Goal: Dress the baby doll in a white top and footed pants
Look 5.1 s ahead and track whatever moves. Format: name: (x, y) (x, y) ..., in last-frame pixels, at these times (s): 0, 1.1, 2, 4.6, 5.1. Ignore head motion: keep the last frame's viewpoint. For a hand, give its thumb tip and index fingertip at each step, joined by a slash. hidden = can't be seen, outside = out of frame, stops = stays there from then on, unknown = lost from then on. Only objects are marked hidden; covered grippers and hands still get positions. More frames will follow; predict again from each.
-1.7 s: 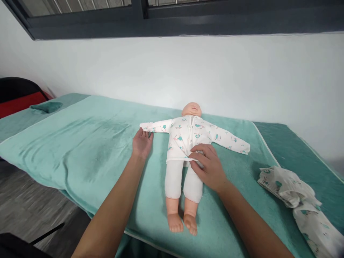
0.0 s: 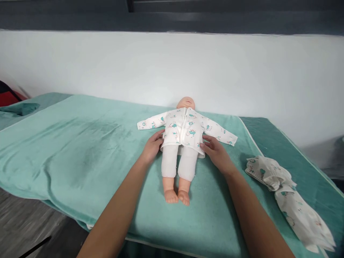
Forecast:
white printed baby top: (183, 128) (186, 128) (199, 133) stops
white printed baby pants: (286, 195) (286, 195) (286, 195) (194, 206) (193, 205)
left hand: (166, 139)/(167, 130) (163, 144)/(165, 131) (155, 140)/(156, 135) unknown
right hand: (200, 142)/(201, 136) (201, 151)/(203, 134) (235, 152)/(241, 147) (218, 163)/(216, 152) (216, 164)/(215, 153)

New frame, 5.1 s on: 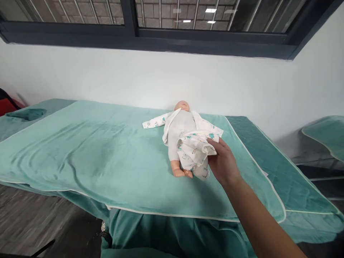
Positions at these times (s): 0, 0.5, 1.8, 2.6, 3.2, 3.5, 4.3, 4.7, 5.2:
white printed baby pants: (196, 152) (187, 149) (177, 143) (183, 153) (183, 162) (189, 162) (188, 162) (184, 163) (182, 165)
right hand: (207, 138)/(206, 134) (198, 135)/(196, 133) (190, 134)/(195, 133) (186, 129)/(192, 138) (184, 149)/(185, 150) (194, 119)/(199, 125) (193, 121)/(196, 124) (185, 151)/(181, 149) (191, 145)/(187, 144)

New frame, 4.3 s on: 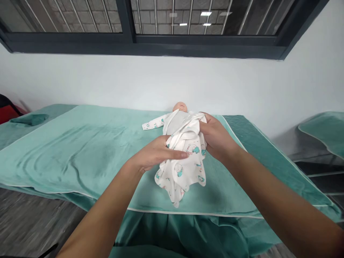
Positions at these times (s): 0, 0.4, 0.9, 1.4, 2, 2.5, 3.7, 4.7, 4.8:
baby doll: (180, 110) (180, 110) (180, 110) (180, 110) (190, 132) (188, 126) (183, 127) stops
white printed baby pants: (183, 158) (178, 158) (179, 161) (183, 185) (184, 174) (183, 151) (175, 158) (182, 154) (181, 154)
left hand: (189, 151)/(189, 145) (182, 140)/(181, 133) (179, 139)/(179, 134) (185, 164)/(187, 165) (196, 165)/(197, 159) (187, 135)/(186, 133) (181, 131)/(178, 134) (182, 146)/(180, 145) (178, 141)/(177, 140)
right hand: (187, 120)/(190, 123) (180, 147)/(177, 147) (186, 142)/(183, 142) unknown

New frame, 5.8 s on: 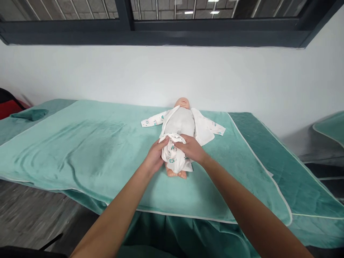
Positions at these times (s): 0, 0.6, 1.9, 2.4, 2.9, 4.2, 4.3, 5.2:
white printed baby pants: (175, 153) (178, 168) (174, 171) (175, 164) (172, 161) (172, 160) (173, 161) (170, 164)
left hand: (172, 136)/(174, 136) (173, 158)/(176, 160) (163, 163)/(164, 167) (161, 148)/(161, 150) (165, 137)/(165, 141) (167, 162)/(162, 170) (168, 164)/(163, 170) (161, 154)/(160, 159)
right hand: (174, 142)/(175, 144) (175, 150)/(173, 152) (173, 154)/(175, 157) (174, 157)/(173, 155) (171, 159)/(174, 155) (171, 150)/(171, 146) unknown

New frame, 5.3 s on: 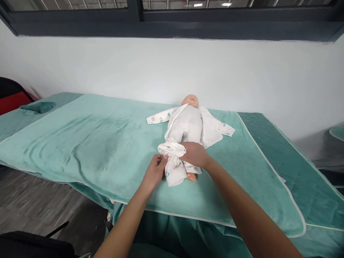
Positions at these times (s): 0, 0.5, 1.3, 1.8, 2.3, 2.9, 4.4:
white printed baby pants: (176, 163) (177, 158) (178, 154) (177, 154) (181, 154) stops
left hand: (168, 154)/(167, 160) (165, 153)/(165, 155) (165, 149)/(165, 150) (170, 163)/(168, 170) (165, 156)/(166, 157) (168, 125)/(167, 123) (166, 133)/(168, 131)
right hand: (177, 154)/(179, 153) (180, 150)/(181, 151) (183, 143)/(182, 146) (183, 142)/(182, 146) (182, 147)/(185, 145) (198, 142)/(199, 145) (208, 140)/(204, 135)

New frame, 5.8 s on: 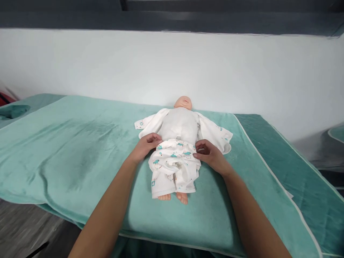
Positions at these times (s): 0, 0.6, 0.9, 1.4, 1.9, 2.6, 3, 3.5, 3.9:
white printed baby pants: (174, 167) (175, 164) (175, 157) stops
left hand: (163, 142)/(161, 141) (162, 137)/(159, 138) (160, 124)/(157, 126) (167, 124)/(165, 131) (167, 125)/(169, 126) (166, 125)/(170, 124) (165, 123)/(167, 124) (165, 129)/(164, 129) (169, 134)/(167, 129)
right hand: (193, 154)/(196, 148) (196, 146)/(198, 147) (195, 133)/(198, 135) (197, 131)/(197, 137) (193, 137)/(193, 135) (193, 133)/(192, 128) (192, 133)/(190, 131) (192, 133)/(190, 128) (192, 135)/(189, 128)

